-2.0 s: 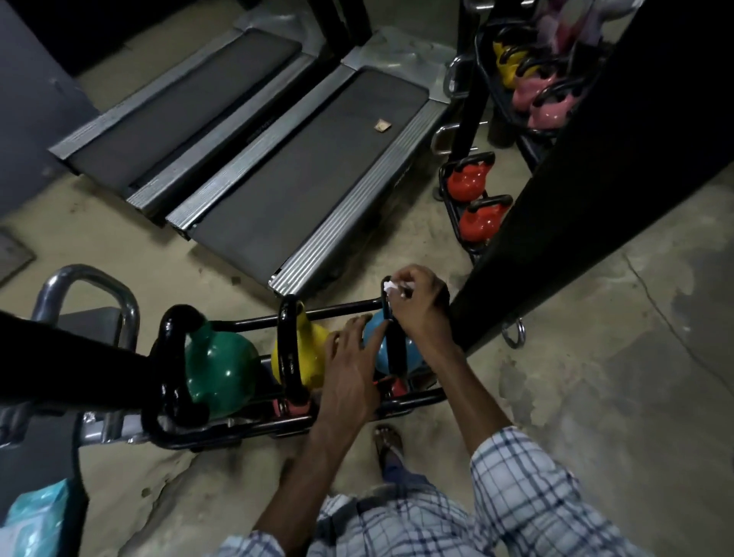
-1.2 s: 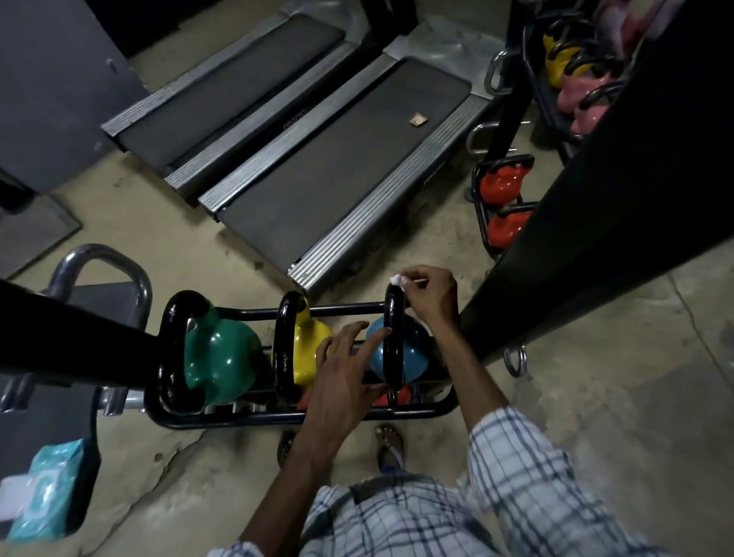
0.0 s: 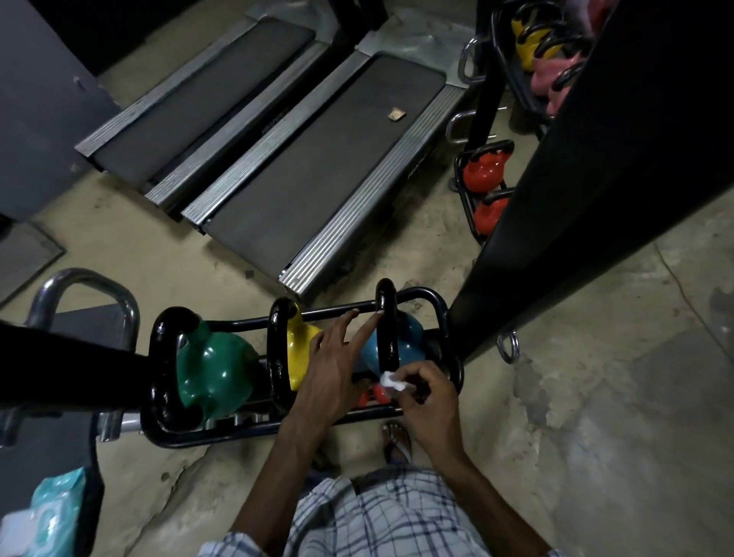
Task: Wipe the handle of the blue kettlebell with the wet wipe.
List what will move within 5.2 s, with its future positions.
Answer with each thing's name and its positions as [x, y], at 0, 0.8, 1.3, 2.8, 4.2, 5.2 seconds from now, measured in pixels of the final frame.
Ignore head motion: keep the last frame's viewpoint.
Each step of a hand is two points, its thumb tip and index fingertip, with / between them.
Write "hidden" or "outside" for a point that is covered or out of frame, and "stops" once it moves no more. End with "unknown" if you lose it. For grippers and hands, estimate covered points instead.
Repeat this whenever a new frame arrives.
white wet wipe: [392, 381] [400, 291] [399, 282] [387, 382] hidden [398, 317]
left hand: [369, 384]/[373, 308] [384, 383]/[375, 309] [385, 384]/[375, 310] [362, 380]/[368, 306] [381, 385]/[371, 307] [385, 384]/[370, 305]
right hand: [391, 384]/[395, 380] [397, 289]/[398, 289] [393, 281]/[393, 285] [388, 393]/[386, 385] [392, 330]/[386, 325] [400, 319]/[398, 313]

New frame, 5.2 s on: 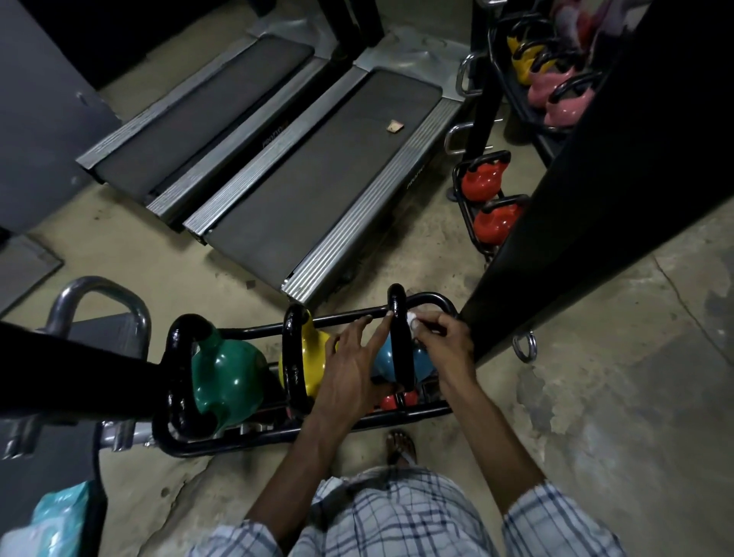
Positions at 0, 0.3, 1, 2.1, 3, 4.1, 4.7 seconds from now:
white wet wipe: [412, 320] [396, 279] hidden [418, 339] [408, 284] [369, 311] [404, 397]
left hand: [400, 387]/[385, 309] [398, 386]/[385, 309] [404, 387]/[355, 322] [405, 391]/[388, 314] [402, 389]/[385, 312] [410, 388]/[362, 321] [386, 393]/[371, 315]
right hand: [413, 323]/[412, 317] [393, 282]/[395, 281] [386, 313]/[386, 297] [405, 360]/[389, 350] [401, 283]/[403, 289] [381, 306]/[383, 294] [408, 400]/[404, 396]

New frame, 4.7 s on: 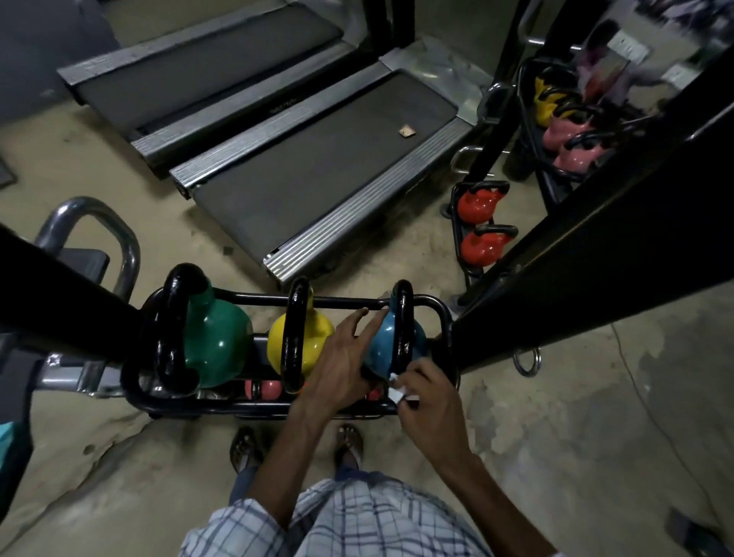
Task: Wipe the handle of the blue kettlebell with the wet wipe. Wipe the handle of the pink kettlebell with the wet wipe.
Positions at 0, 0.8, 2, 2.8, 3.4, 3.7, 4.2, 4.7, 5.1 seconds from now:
white wet wipe: [397, 389] hidden [261, 489] [264, 371] [260, 354] [265, 350] [266, 357] [266, 375] [256, 396]
left hand: [377, 382]/[381, 305] [393, 384]/[398, 307] [243, 507]/[228, 451] [257, 414]/[250, 384] [254, 406]/[253, 380] [254, 406]/[253, 380] [254, 407]/[252, 380] [255, 407]/[252, 380] [256, 406]/[243, 378]
right hand: [400, 393]/[397, 388] [406, 325]/[399, 312] [274, 489]/[256, 487] [262, 370]/[263, 363] [256, 361]/[257, 357] [261, 353]/[262, 351] [265, 361]/[262, 357] [263, 378]/[265, 376] [259, 396]/[256, 399]

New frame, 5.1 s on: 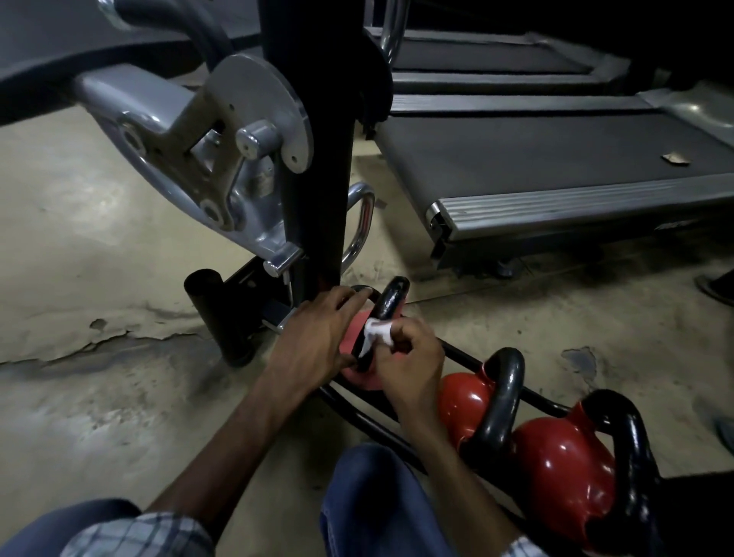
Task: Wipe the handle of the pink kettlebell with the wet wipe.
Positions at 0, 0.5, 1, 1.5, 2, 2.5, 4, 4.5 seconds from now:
white wet wipe: [377, 333] [389, 278] [384, 271] [351, 341] [375, 361] [358, 334] [415, 284] [381, 335]
left hand: [358, 360]/[368, 285] [361, 364]/[357, 282] [359, 361]/[350, 286] [344, 350]/[354, 291] [351, 354]/[383, 298] [344, 369]/[381, 303] [352, 358]/[383, 300] [340, 357]/[381, 300]
right hand: [378, 340]/[377, 334] [387, 279]/[399, 291] [390, 276]/[399, 275] [357, 355]/[353, 347] [377, 361]/[375, 362] [376, 349]/[366, 340] [408, 282]/[410, 274] [378, 338]/[384, 342]

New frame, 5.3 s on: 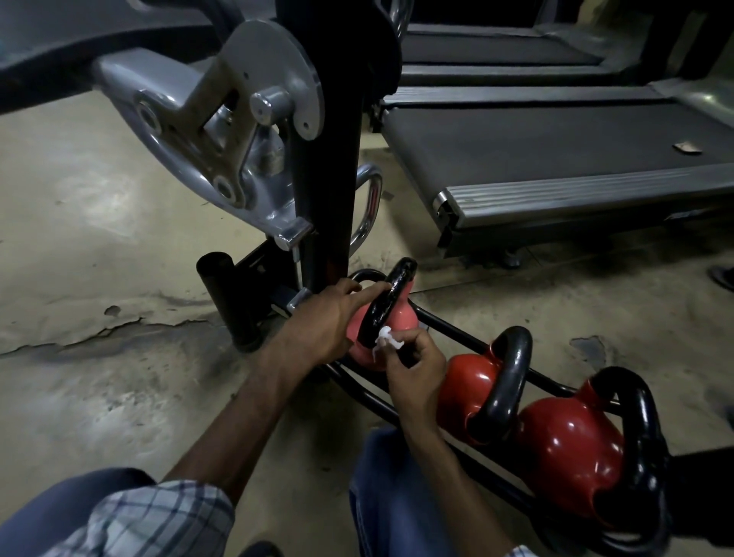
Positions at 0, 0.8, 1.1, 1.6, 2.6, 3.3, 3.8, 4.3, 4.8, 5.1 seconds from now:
white wet wipe: [388, 339] [378, 264] [366, 290] [347, 322] [400, 254] [424, 253] [371, 325] [389, 342] [390, 322] [413, 285]
left hand: [353, 341]/[387, 277] [367, 342]/[361, 274] [371, 342]/[346, 284] [370, 344]/[337, 280] [370, 340]/[386, 271] [367, 341]/[391, 275] stops
right hand: [384, 337]/[389, 339] [379, 270]/[399, 268] [368, 295]/[384, 287] [353, 328]/[360, 311] [409, 260]/[407, 262] [417, 257]/[416, 260] [367, 327]/[371, 329] [384, 340]/[385, 339] [383, 326]/[372, 318] [401, 307]/[401, 291]

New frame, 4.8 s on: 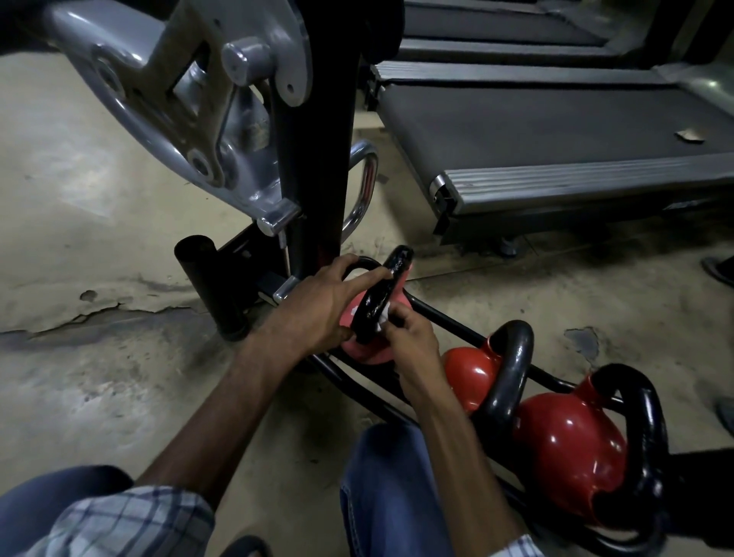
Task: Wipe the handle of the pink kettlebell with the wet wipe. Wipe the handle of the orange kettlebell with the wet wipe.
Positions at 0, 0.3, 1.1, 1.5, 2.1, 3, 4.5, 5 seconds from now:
white wet wipe: [384, 315] [409, 276] [416, 266] [406, 238] [408, 241] [360, 297] [506, 338] hidden
left hand: [357, 333]/[389, 262] [355, 335]/[388, 263] [355, 335]/[388, 264] [355, 332]/[387, 263] [361, 333]/[387, 263] [355, 331]/[352, 261] [473, 428]/[520, 369] [470, 433]/[519, 370]
right hand: [377, 318]/[366, 310] [396, 298]/[396, 282] [405, 273]/[412, 258] [406, 246]/[409, 237] [404, 242]/[414, 245] [359, 305]/[359, 303] [500, 338]/[506, 332] [486, 339]/[496, 329]

